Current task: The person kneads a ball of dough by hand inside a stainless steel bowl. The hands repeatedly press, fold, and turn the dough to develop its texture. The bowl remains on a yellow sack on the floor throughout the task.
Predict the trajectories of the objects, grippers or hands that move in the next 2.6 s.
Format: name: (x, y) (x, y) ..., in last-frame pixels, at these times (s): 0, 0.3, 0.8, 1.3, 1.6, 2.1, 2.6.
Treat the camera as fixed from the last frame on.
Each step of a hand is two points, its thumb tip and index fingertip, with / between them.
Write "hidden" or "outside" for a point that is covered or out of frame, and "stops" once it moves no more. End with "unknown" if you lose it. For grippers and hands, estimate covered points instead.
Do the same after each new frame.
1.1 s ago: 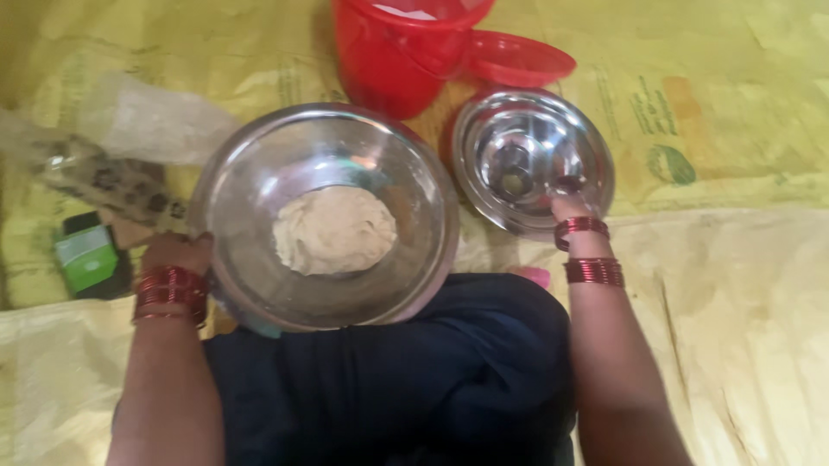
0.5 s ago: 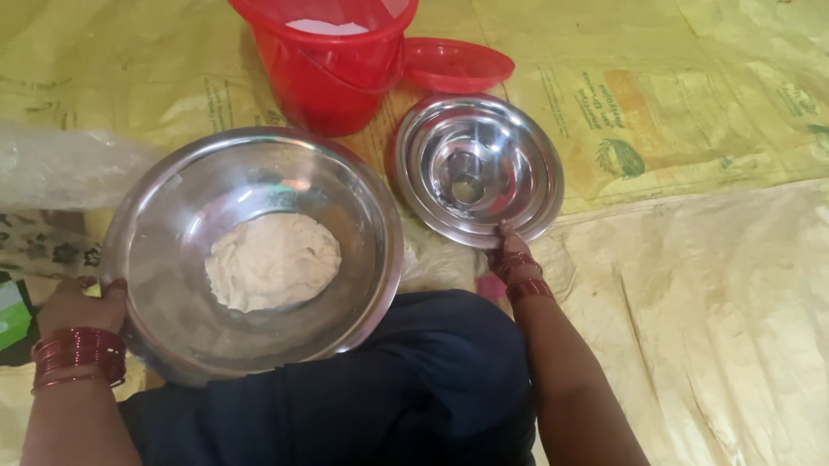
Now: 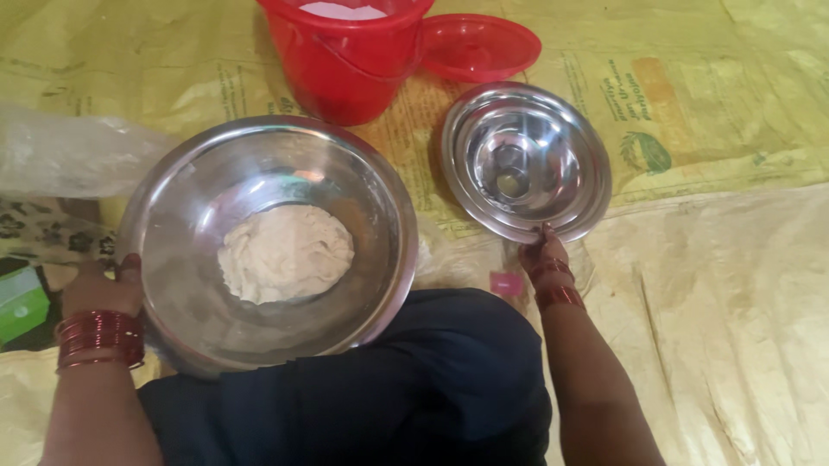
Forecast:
small crumpled plastic wrapper: (447, 256) (447, 256) (447, 250) (446, 244) (450, 221) (451, 99) (422, 105)
left hand: (136, 258)/(103, 264) (133, 264)/(97, 275) (148, 267)/(107, 266) (159, 264)/(118, 258) (158, 264)/(117, 262) (162, 263)/(124, 265) (162, 263)/(125, 264)
right hand: (540, 219)/(527, 214) (464, 256)/(465, 236) (407, 266)/(405, 230) (446, 240)/(450, 227) (463, 219)/(462, 203) (459, 94)/(474, 96) (493, 210)/(482, 201)

